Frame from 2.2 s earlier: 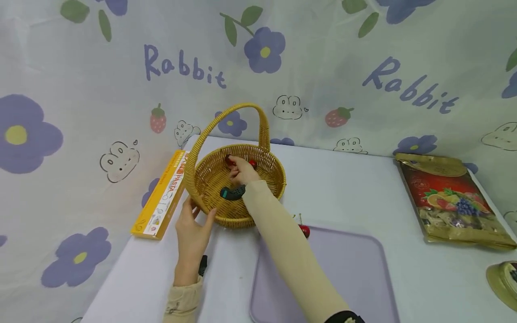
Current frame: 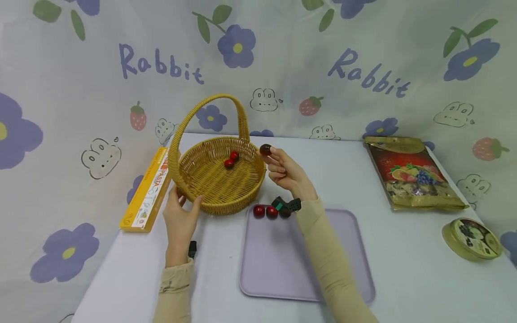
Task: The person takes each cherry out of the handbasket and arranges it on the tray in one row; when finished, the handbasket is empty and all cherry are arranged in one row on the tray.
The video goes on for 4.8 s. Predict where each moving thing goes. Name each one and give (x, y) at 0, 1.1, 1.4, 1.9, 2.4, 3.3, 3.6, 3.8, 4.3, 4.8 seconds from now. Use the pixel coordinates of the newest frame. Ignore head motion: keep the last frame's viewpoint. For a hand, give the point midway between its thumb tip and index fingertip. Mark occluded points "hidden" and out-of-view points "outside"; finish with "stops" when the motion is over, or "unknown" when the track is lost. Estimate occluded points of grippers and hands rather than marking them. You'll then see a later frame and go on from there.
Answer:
dark red cherry: (265, 150) (299, 200) (298, 207) stops
right hand: (261, 148) (294, 202) (292, 208) (292, 210) (295, 208) (254, 155) (234, 154) (228, 154) (221, 153) (218, 155)

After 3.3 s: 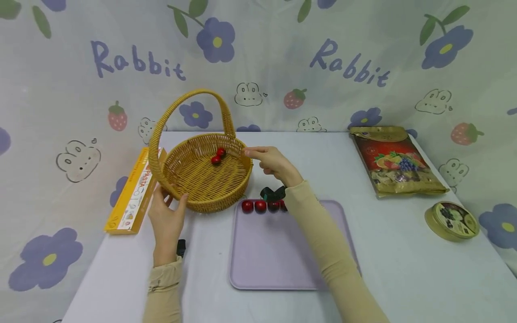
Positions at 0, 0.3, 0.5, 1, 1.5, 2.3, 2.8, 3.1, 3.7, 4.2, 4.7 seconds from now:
red cherry: (216, 161) (216, 161) (216, 161) (216, 161) (213, 160) (212, 160) (210, 159) (206, 158) (199, 147) (217, 143) (277, 163)
right hand: (238, 152) (218, 152) (212, 151) (205, 150) (203, 153) (206, 160) (203, 162) (197, 162) (188, 148) (209, 143) (270, 162)

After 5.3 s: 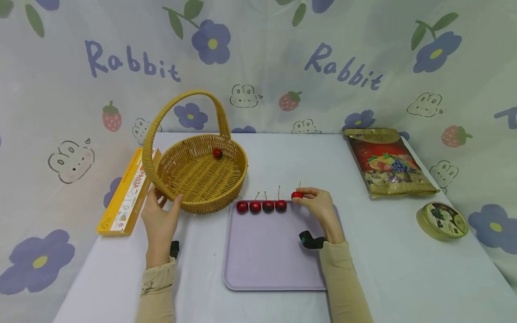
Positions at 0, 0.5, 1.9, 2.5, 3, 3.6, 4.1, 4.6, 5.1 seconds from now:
red cherry: (297, 196) (295, 203) (292, 206) stops
right hand: (291, 196) (289, 203) (289, 205) (280, 176) (233, 156) (198, 152) (209, 156) stops

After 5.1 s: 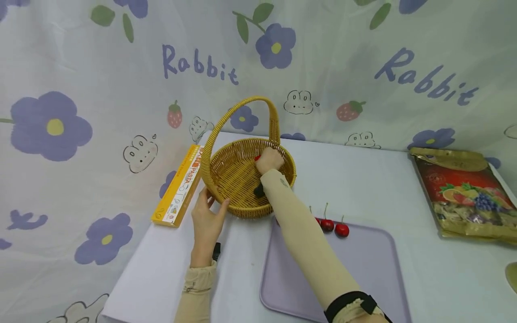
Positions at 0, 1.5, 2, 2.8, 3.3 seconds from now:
red cherry: (258, 159) (278, 150) (351, 170) (371, 217) (363, 225)
right hand: (255, 161) (270, 149) (345, 168) (364, 217) (357, 226)

